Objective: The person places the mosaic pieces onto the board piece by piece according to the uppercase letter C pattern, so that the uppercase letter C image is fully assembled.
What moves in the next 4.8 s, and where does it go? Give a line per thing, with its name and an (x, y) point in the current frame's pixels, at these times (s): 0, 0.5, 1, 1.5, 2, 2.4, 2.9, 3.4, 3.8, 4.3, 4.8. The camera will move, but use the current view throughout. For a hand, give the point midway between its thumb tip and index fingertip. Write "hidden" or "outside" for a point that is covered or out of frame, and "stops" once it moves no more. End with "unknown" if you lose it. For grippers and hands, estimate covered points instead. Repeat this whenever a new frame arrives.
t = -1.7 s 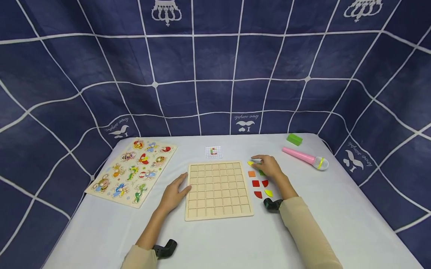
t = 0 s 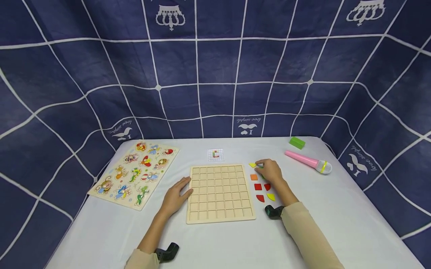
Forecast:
yellow quarter-circle piece: (253, 165) (252, 165) (248, 159) (226, 170) (224, 174) stops
right hand: (254, 168) (250, 166) (246, 162) (223, 171) (221, 176) (221, 176) (237, 169) (261, 170) (265, 170) (264, 173) (260, 187)

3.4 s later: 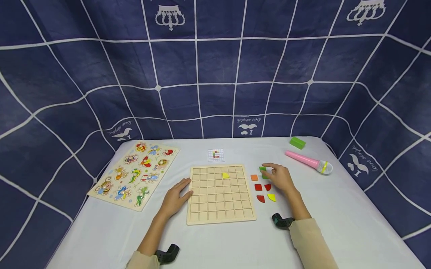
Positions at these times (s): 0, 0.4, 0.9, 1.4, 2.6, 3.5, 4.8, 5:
red square piece: (258, 187) (258, 187) (258, 187) (258, 187) (229, 171) (218, 176) stops
right hand: (261, 170) (266, 170) (265, 173) (260, 187) (229, 172) (218, 176) (270, 196) (271, 199)

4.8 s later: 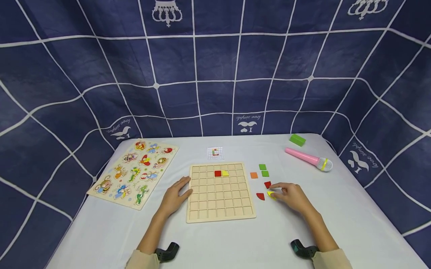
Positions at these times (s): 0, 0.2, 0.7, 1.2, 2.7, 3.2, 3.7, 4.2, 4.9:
yellow quarter-circle piece: (271, 194) (271, 193) (274, 192) (274, 192) (222, 169) (210, 174) stops
right hand: (270, 194) (271, 197) (276, 196) (273, 195) (220, 171) (208, 175) (208, 175) (214, 173) (261, 164)

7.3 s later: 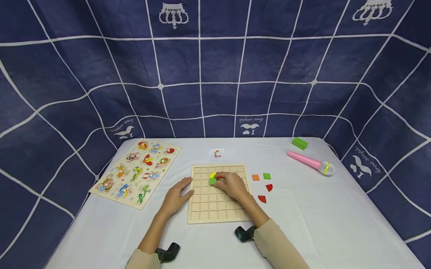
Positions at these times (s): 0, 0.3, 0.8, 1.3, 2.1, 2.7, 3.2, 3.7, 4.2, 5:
green square piece: (267, 176) (267, 176) (267, 176) (267, 176) (267, 176) (266, 173) (243, 171) (216, 184) (213, 188) (213, 189)
right hand: (211, 182) (210, 183) (216, 181) (246, 171) (268, 178) (267, 175) (244, 174) (215, 186) (211, 190) (211, 191)

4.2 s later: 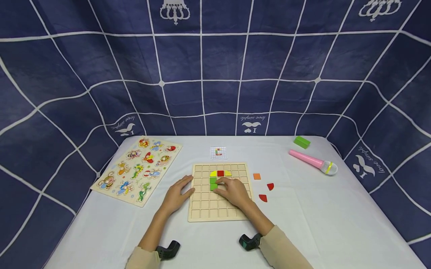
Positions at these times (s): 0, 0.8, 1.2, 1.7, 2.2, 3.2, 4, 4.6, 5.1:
red quarter-circle piece: (271, 186) (271, 186) (271, 186) (271, 186) (271, 186) (270, 181) (249, 180) (216, 191) (214, 194)
right hand: (212, 189) (211, 189) (214, 188) (250, 182) (270, 188) (271, 184) (250, 183) (215, 195) (212, 198)

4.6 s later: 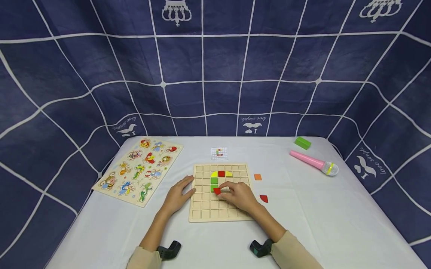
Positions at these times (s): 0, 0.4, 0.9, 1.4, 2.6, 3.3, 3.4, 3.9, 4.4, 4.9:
orange square piece: (258, 177) (258, 177) (258, 177) (258, 177) (258, 177) (240, 179) (236, 181) (222, 193) stops
right hand: (216, 195) (213, 199) (213, 199) (225, 190) (259, 180) (240, 182) (235, 184) (222, 196) (222, 198) (235, 196)

